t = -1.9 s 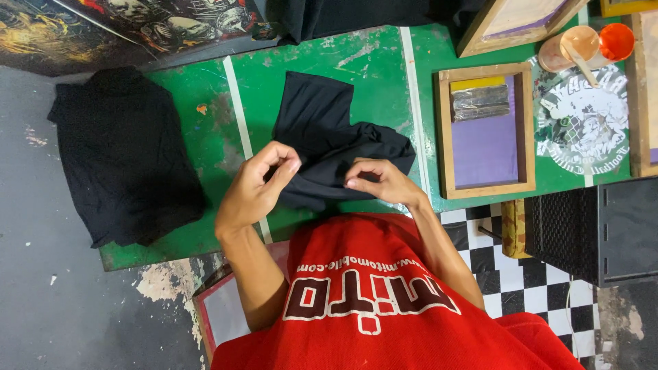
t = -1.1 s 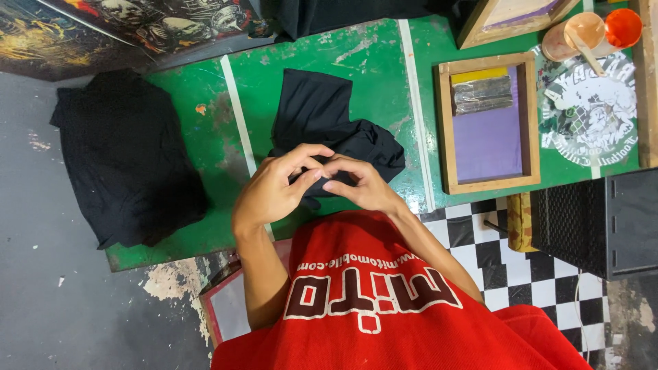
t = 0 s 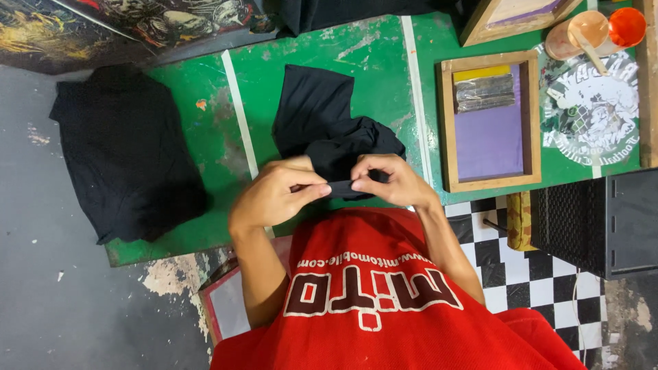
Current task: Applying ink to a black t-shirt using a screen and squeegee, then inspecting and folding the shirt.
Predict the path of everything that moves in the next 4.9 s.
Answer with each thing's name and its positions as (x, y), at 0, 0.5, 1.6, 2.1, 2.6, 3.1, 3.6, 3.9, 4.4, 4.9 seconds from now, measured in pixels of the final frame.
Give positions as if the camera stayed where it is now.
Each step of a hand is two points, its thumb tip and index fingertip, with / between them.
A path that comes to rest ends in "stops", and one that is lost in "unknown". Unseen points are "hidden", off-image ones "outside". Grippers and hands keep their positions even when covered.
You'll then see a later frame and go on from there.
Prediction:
left hand: (328, 189)/(329, 194) (326, 175)/(329, 183) (343, 186)/(349, 187) (333, 183)/(323, 185) (324, 184)/(317, 185) (320, 184)/(330, 184) (320, 183)/(320, 192) (326, 179)/(330, 181) (338, 190)/(332, 168) (344, 185)/(344, 169)
right hand: (352, 184)/(354, 183) (351, 190)/(354, 188) (356, 167)/(350, 184) (349, 181)/(345, 180) (358, 167)/(356, 165) (358, 182)/(357, 177) (365, 183)/(369, 178) (359, 175)/(358, 170) stops

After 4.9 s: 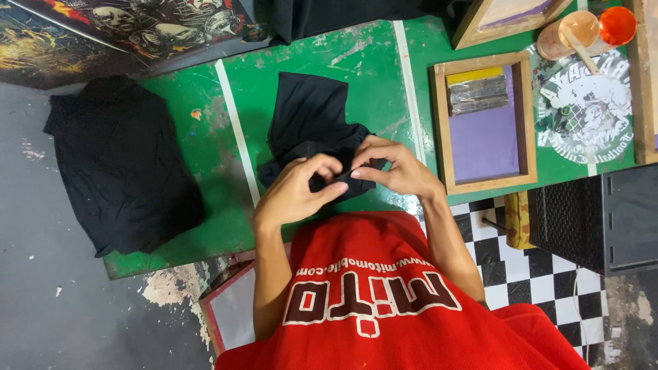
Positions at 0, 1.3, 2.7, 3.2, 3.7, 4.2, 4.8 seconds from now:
black t-shirt: (319, 139) (330, 141) (329, 149) (323, 149) (319, 153) (321, 148) (325, 149)
left hand: (340, 188)/(340, 171) (339, 193)/(338, 192) (301, 188)/(291, 191) (310, 194)/(306, 201) (311, 198)/(316, 201) (321, 205)/(315, 210) (316, 200)/(314, 204)
right hand: (352, 174)/(350, 171) (348, 195)/(349, 196) (365, 194)/(369, 200) (363, 191)/(370, 197) (365, 195)/(366, 197) (385, 149)/(394, 120) (389, 151)/(394, 129)

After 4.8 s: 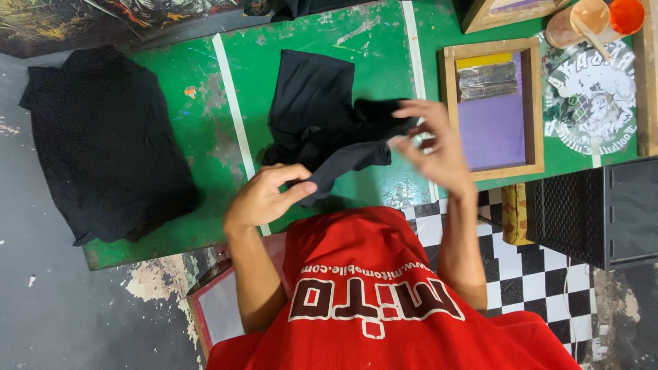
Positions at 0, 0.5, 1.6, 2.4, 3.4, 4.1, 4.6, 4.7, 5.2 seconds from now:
black t-shirt: (325, 132) (325, 133) (329, 150) (331, 158) (326, 151) (314, 134) (324, 141) stops
left hand: (315, 184)/(313, 189) (311, 185)/(306, 189) (312, 205)/(287, 211) (314, 196)/(295, 210) (309, 191)/(285, 203) (328, 178)/(317, 177) (338, 163)/(333, 156) (336, 161)/(330, 156) (340, 174)/(339, 175)
right hand: (391, 136)/(397, 113) (364, 161)/(362, 161) (411, 144)/(414, 152) (444, 133)/(450, 140) (409, 162)/(409, 136) (338, 187)/(318, 140) (358, 150)/(352, 136) (366, 148)/(363, 137) (369, 170)/(361, 165)

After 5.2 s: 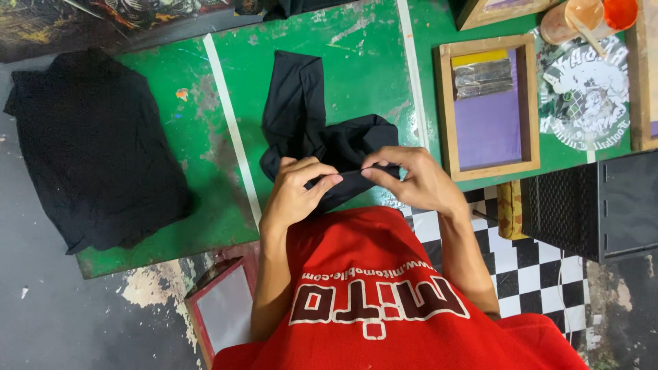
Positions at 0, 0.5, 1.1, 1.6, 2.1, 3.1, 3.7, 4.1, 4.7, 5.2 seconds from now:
black t-shirt: (322, 142) (323, 138) (321, 138) (324, 135) (326, 134) (349, 155) (342, 155) (346, 165) (342, 156) (341, 165)
left hand: (338, 177)/(338, 178) (343, 179)/(343, 180) (351, 177)/(355, 179) (358, 181)/(357, 183) (349, 169)/(358, 166) (326, 146)/(328, 142) (344, 169)/(344, 174) (337, 177)/(334, 182) (333, 186)/(334, 181) (323, 174)/(330, 168)
right hand: (368, 173)/(360, 168) (346, 188)/(341, 180) (361, 188)/(360, 174) (356, 183)/(362, 182) (350, 186)/(360, 189) (413, 156)/(419, 149) (359, 165)/(359, 171) (390, 148)/(392, 156) (337, 187)/(333, 183) (355, 172)/(354, 167)

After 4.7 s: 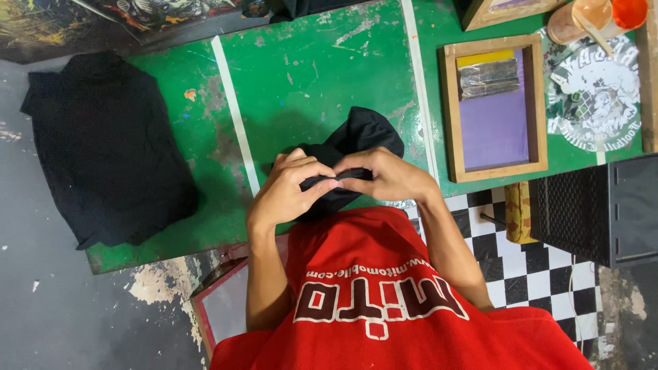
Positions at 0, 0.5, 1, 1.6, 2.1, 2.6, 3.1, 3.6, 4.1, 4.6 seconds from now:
black t-shirt: (344, 154) (343, 164) (343, 155) (338, 166) (339, 155) (339, 162) (344, 147) (343, 163) (342, 153) (338, 155)
left hand: (335, 184)/(336, 179) (326, 173)/(333, 167) (344, 174)/(347, 170) (305, 138)/(284, 107) (347, 170)/(303, 128) (307, 151)/(295, 157) (276, 153)/(280, 155) (302, 159)/(306, 165) (304, 193)/(294, 148) (303, 166)/(284, 137)
right hand: (339, 185)/(335, 181) (357, 170)/(356, 166) (350, 167)/(350, 166) (367, 172)/(368, 184) (360, 158)/(362, 178) (367, 172)/(364, 165) (410, 137)/(407, 143) (389, 168)/(386, 162) (366, 200)/(388, 157) (379, 144)/(382, 147)

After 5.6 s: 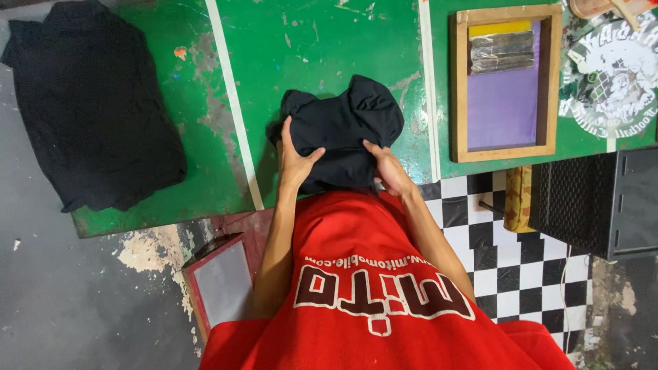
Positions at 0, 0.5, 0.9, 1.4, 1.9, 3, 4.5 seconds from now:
left hand: (324, 149)/(289, 116) (293, 149)/(288, 122) (313, 154)/(310, 119) (348, 153)/(349, 145) (326, 148)/(332, 147) (332, 152)/(344, 148) (351, 132)/(351, 124)
right hand: (361, 141)/(374, 152) (374, 170)/(394, 142) (376, 156)/(372, 137) (350, 147)/(361, 148) (347, 151)/(345, 149) (383, 120)/(399, 114) (416, 108)/(417, 107)

